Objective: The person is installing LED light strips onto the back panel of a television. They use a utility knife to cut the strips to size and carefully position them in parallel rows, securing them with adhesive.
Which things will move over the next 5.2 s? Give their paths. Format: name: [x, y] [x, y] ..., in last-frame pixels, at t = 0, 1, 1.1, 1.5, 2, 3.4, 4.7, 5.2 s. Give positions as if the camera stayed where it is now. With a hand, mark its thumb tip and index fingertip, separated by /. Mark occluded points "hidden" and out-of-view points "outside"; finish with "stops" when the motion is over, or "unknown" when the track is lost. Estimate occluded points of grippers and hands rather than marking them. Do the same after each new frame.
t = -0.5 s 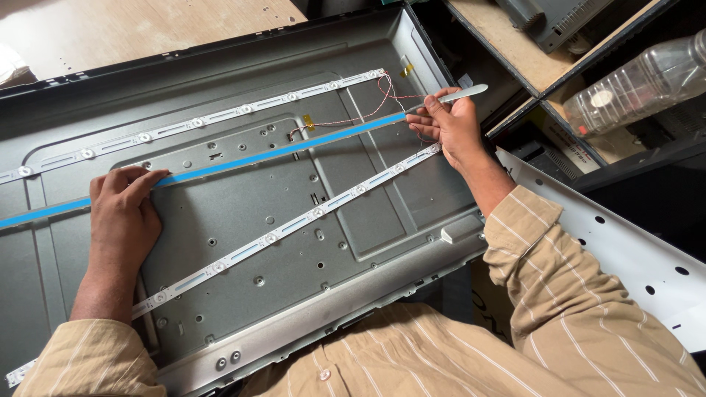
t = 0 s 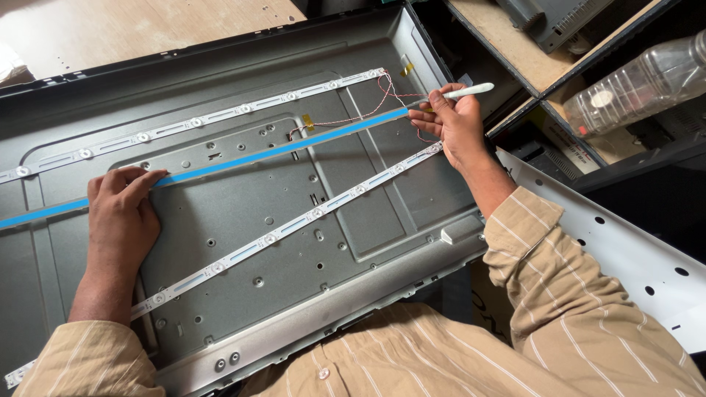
LED strip with blue adhesive backing: [201, 172] [200, 175] [200, 174] [199, 176] [201, 173] [194, 171] [183, 137] [217, 116]
slim metal utility knife: [453, 95] [456, 94] [457, 94] [455, 96] [456, 95] [452, 95] [432, 95] [438, 74]
left hand: [141, 189]/[164, 177] [141, 189]/[164, 177] [140, 190]/[163, 178] [140, 192]/[165, 175] [138, 193]/[163, 175] [135, 194]/[158, 168] [371, 114]/[371, 102] [381, 110]/[376, 99]
right hand: [436, 90]/[437, 92] [431, 91]/[437, 93] [429, 91]/[438, 93] [430, 94]/[436, 93] [432, 91]/[438, 91] [430, 95]/[435, 89] [411, 95]/[408, 93] [418, 80]/[417, 81]

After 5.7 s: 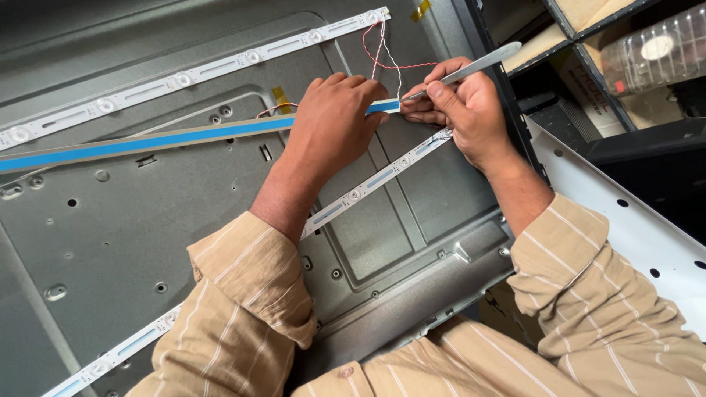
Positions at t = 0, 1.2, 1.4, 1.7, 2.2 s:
LED strip with blue adhesive backing: [165, 140] [182, 136] stops

